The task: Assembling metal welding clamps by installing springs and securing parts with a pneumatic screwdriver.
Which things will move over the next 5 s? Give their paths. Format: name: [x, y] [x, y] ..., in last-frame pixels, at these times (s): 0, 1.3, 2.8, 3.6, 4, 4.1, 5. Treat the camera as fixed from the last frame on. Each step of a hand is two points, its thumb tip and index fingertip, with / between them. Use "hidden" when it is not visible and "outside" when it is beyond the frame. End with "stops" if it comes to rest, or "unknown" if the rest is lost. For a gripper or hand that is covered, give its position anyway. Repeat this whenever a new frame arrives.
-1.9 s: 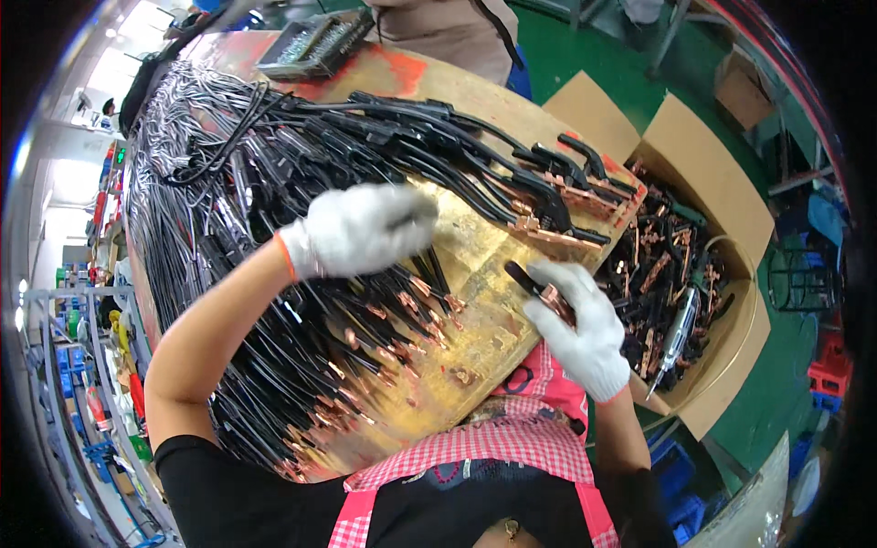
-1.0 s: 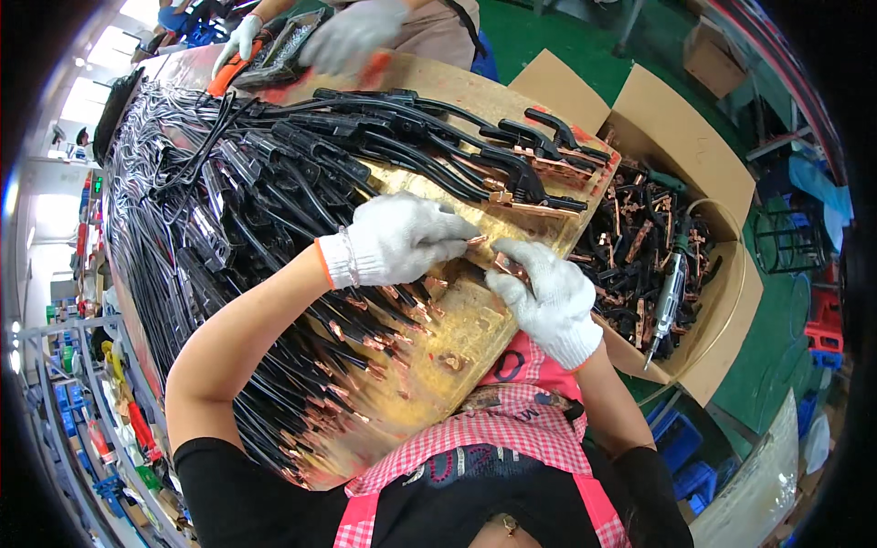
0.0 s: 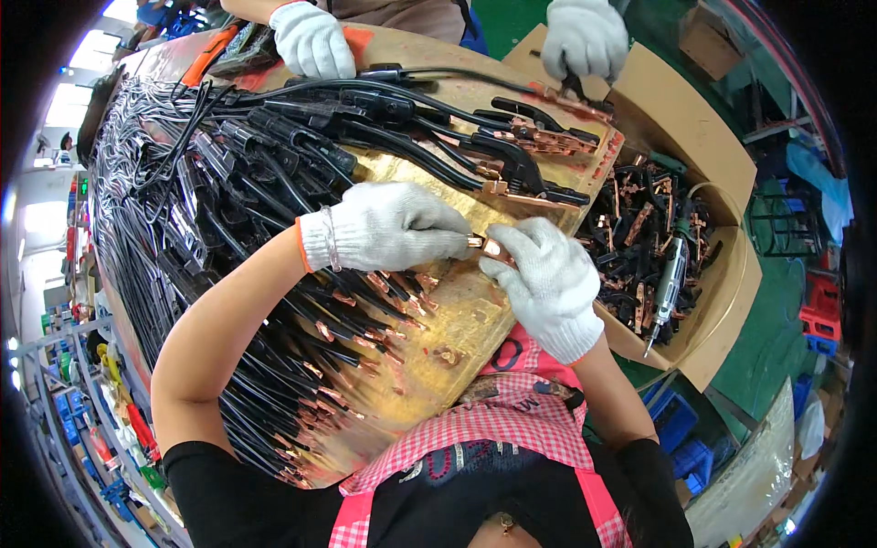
copper welding clamp with black lever: [502, 253] [472, 252] [471, 256] [470, 253] [508, 256] [509, 257] [517, 233]
black cable with copper terminal: [459, 238] [437, 243] [433, 250] [436, 247] [443, 239] [444, 238] [446, 222]
left hand: [456, 247]/[457, 243] [447, 250]/[435, 250] [435, 260]/[438, 248] [421, 263]/[424, 256] [460, 271]/[465, 227] [463, 269]/[470, 227] [455, 244]/[458, 225]
right hand: [488, 267]/[498, 245] [464, 264]/[469, 237] [461, 268]/[469, 246] [461, 268]/[468, 240] [644, 259]/[682, 242] [652, 279]/[689, 264] [569, 191]/[579, 154]

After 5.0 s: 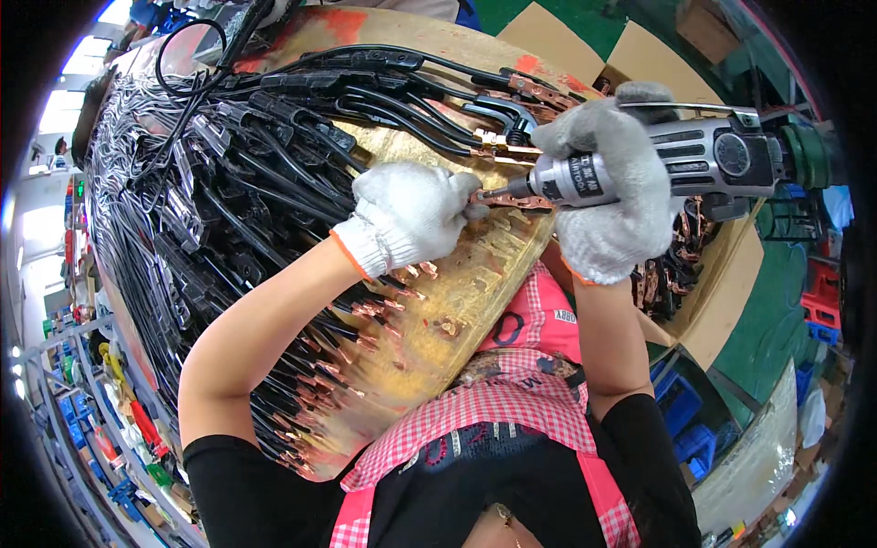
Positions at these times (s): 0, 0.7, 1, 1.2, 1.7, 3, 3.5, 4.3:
silver pneumatic screwdriver: [671, 162] [376, 159] [538, 177] [668, 168] [693, 239] [683, 255] stops
copper welding clamp with black lever: [518, 201] [521, 204] [522, 209] [516, 212] [520, 212] [528, 187] stops
black cable with copper terminal: [445, 195] [375, 172] [369, 167] [364, 164] [385, 136] [414, 149] stops
copper welding clamp with black lever: hidden hidden hidden hidden hidden [522, 240] [492, 226] [463, 231]
black cable with copper terminal: hidden hidden hidden hidden hidden [426, 230] [447, 200] [430, 224]
left hand: [454, 214]/[458, 195] [476, 215]/[464, 197] [472, 212]/[465, 197] [470, 209]/[460, 194] [479, 211]/[489, 190] [400, 220]/[404, 207] [432, 205]/[453, 192] [436, 233]/[437, 237]
right hand: [568, 148]/[577, 111] [555, 151]/[565, 104] [559, 149]/[567, 104] [569, 132]/[585, 96] [683, 243]/[702, 244] [527, 251]/[531, 222] [476, 238]/[492, 208] [460, 244]/[460, 217]

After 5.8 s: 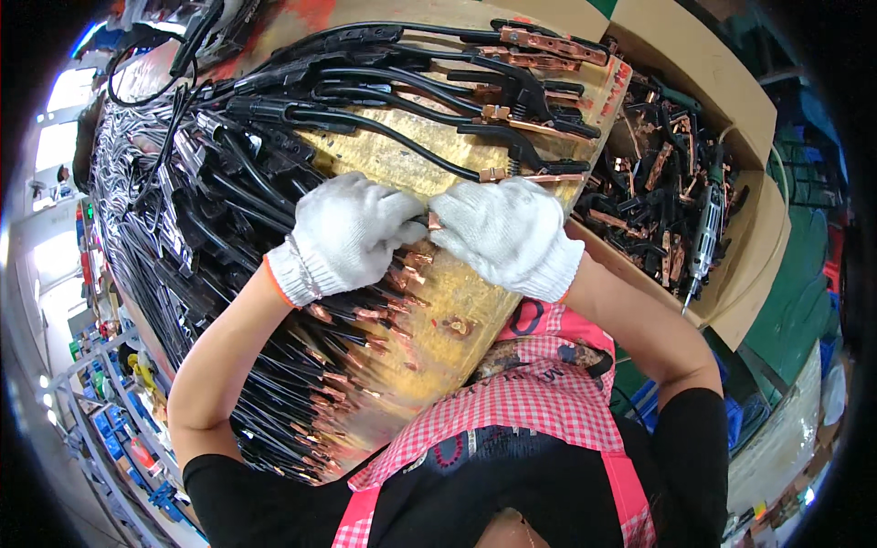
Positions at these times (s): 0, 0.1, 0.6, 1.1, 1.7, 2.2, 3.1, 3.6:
silver pneumatic screwdriver: [708, 226] [708, 226] [714, 211] [714, 209] [663, 138] [610, 177] [635, 140] [706, 186]
copper welding clamp with black lever: [438, 222] [438, 220] [504, 205] [508, 197] [501, 200] [490, 205] [496, 207] [535, 167]
black cable with copper terminal: [415, 218] [413, 217] [444, 202] [448, 197] [444, 200] [446, 207] [436, 204] [388, 146]
left hand: [395, 229]/[404, 213] [385, 230]/[405, 214] [465, 230]/[464, 188] [461, 214]/[459, 186] [450, 216]/[439, 194] [446, 223]/[441, 209] [449, 212]/[442, 197] [502, 158]/[481, 113]
right hand: [436, 235]/[448, 216] [436, 232]/[449, 217] [693, 224]/[723, 214] [725, 173]/[719, 134] [538, 110]/[509, 108] [509, 140]/[506, 101] [548, 129]/[522, 114] [687, 204]/[705, 200]

